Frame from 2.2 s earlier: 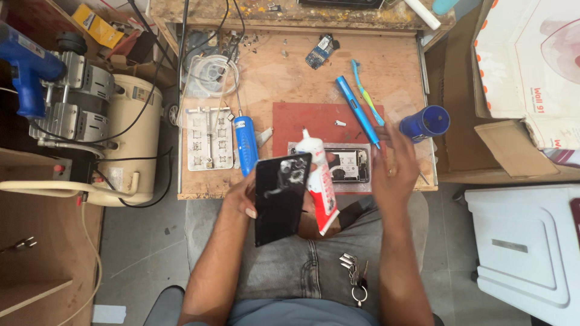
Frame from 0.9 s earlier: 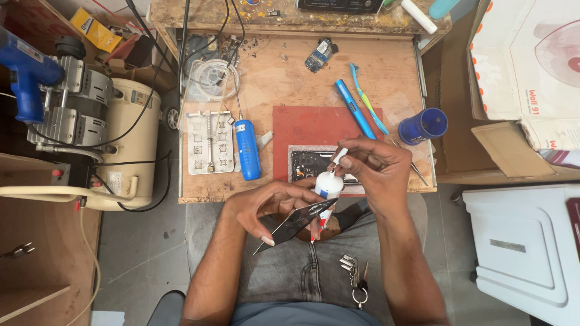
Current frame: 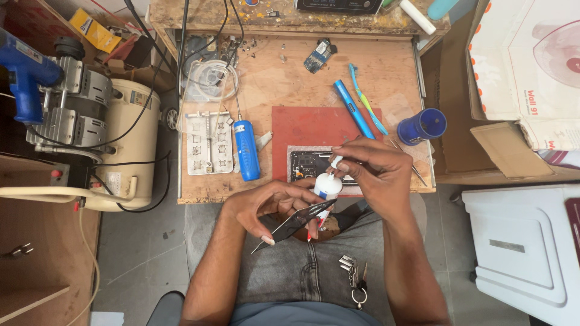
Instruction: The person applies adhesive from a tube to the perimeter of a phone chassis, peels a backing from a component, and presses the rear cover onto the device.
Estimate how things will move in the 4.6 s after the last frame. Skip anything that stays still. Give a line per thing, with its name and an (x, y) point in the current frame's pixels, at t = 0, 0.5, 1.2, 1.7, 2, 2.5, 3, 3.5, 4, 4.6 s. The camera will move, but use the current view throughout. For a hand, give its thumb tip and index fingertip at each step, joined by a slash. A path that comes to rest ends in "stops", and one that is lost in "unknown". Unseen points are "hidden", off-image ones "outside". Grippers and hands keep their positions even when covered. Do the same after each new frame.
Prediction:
red and white glue tube: (324, 198) (321, 194) (324, 196) (340, 103) (325, 107) (302, 114) stops
phone back cover, white marbled outside and black inside: (295, 224) (292, 220) (296, 220) (256, 162) (260, 153) (293, 162) (352, 150) (344, 155) (337, 150) (330, 137)
small white glue cap: (336, 162) (345, 160) (332, 176) (347, 68) (314, 81) (265, 100) stops
left hand: (272, 243)/(324, 202) (265, 238)/(323, 201) (275, 239)/(327, 203) (242, 183)/(271, 124) (251, 176)/(261, 115) (289, 192)/(289, 136) (296, 157)/(297, 140) (303, 163)/(300, 152) (303, 158)/(300, 152) (297, 153)/(293, 148)
right hand: (339, 162)/(337, 148) (338, 172)/(333, 145) (332, 165)/(345, 134) (347, 66)/(352, 45) (273, 73)/(267, 67) (322, 170)/(319, 149) (373, 152)/(377, 139) (365, 155)/(366, 142) (343, 160)/(346, 148) (319, 168)/(318, 161)

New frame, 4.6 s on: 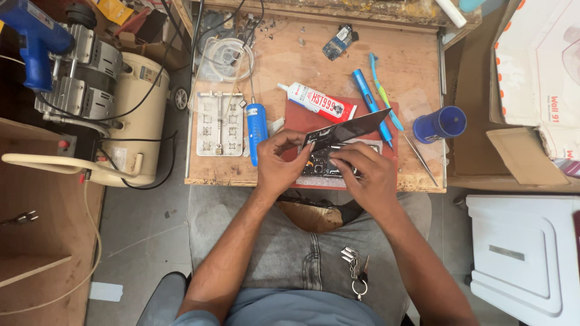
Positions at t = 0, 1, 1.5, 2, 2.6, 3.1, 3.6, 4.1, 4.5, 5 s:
phone back cover, white marbled outside and black inside: (347, 130) (345, 119) (313, 134) (318, 140) (317, 141) (319, 148) (324, 153) stops
left hand: (311, 143)/(308, 138) (308, 163)/(315, 131) (310, 174)/(315, 126) (318, 176)/(311, 126) (315, 177)/(312, 124) (313, 179)/(321, 131) stops
right hand: (334, 160)/(334, 153) (340, 132)/(345, 105) (335, 142)/(342, 93) (334, 156)/(331, 149) (331, 160)/(329, 156) (334, 156)/(330, 152) (332, 162)/(328, 158) (328, 164)/(326, 147) (331, 163)/(332, 157) (340, 177)/(335, 169)

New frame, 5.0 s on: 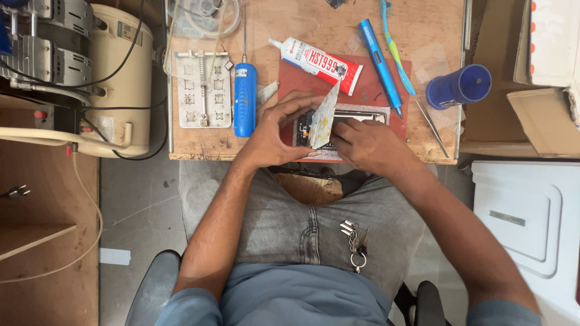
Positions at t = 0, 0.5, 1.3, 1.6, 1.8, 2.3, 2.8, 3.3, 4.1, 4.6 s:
right hand: (341, 149)/(336, 140) (344, 148)/(339, 140) (331, 136)/(323, 124) (333, 133)/(324, 121) (334, 132)/(322, 117) (331, 134)/(327, 118) (333, 141)/(328, 132) (336, 143)/(338, 132) (336, 142)/(325, 135) (341, 145)/(329, 138)

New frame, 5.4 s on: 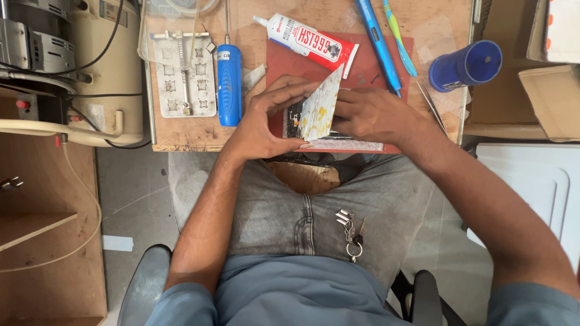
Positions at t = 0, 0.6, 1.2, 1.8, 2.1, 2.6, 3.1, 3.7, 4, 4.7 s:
phone back cover, white marbled outside and black inside: (320, 108) (321, 108) (319, 116) (319, 117) (316, 110) (317, 112) (317, 116) (324, 119) (320, 118) (317, 116)
left hand: (305, 145)/(316, 85) (304, 152)/(315, 91) stops
right hand: (345, 124)/(334, 121) (344, 128)/(331, 126) (346, 135)/(346, 130) (344, 123)/(325, 125) (344, 129)/(331, 127) (337, 130)/(329, 120) (316, 131)/(312, 110) (325, 122)/(328, 107) (319, 125)/(319, 108) (320, 122)/(322, 108)

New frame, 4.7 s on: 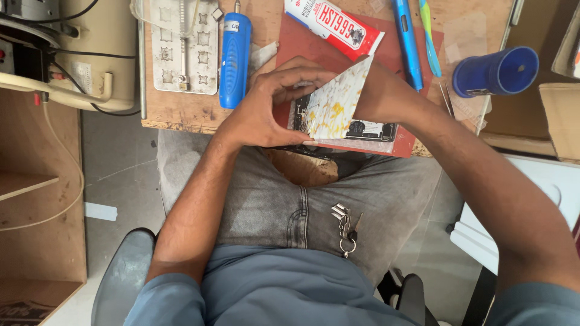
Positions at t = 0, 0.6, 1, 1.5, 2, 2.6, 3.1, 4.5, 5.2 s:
phone back cover, white marbled outside and black inside: (335, 104) (336, 105) (335, 104) (337, 108) (337, 106) (324, 98) (331, 103) stops
right hand: (333, 110)/(337, 95) (328, 111)/(332, 99) (333, 118)/(327, 95) (329, 120)/(330, 95) (332, 121)/(329, 96) (327, 117)/(325, 90) (334, 117)/(330, 99) (333, 117)/(341, 87) (343, 122)/(337, 99)

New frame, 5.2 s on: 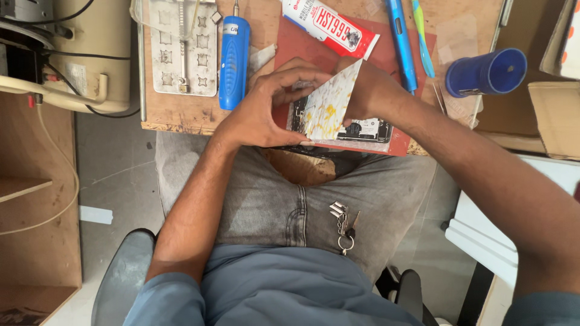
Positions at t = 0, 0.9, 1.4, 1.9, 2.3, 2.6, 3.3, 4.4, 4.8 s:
phone back cover, white marbled outside and black inside: (329, 105) (349, 122) (347, 114) (339, 117) stops
left hand: (312, 148)/(328, 80) (325, 147)/(350, 73) (235, 67)/(229, 65) (255, 75)/(252, 63) (279, 134)/(289, 76) (289, 140)/(294, 81) (290, 144)/(299, 92) (288, 138)/(299, 96) (290, 139)/(297, 96)
right hand: (341, 122)/(334, 100) (346, 148)/(349, 113) (355, 142)/(352, 110) (349, 142)/(344, 113) (348, 142)/(341, 115) (348, 141)/(338, 116) (347, 144)/(337, 117) (348, 146)/(336, 121) (369, 150)/(368, 116)

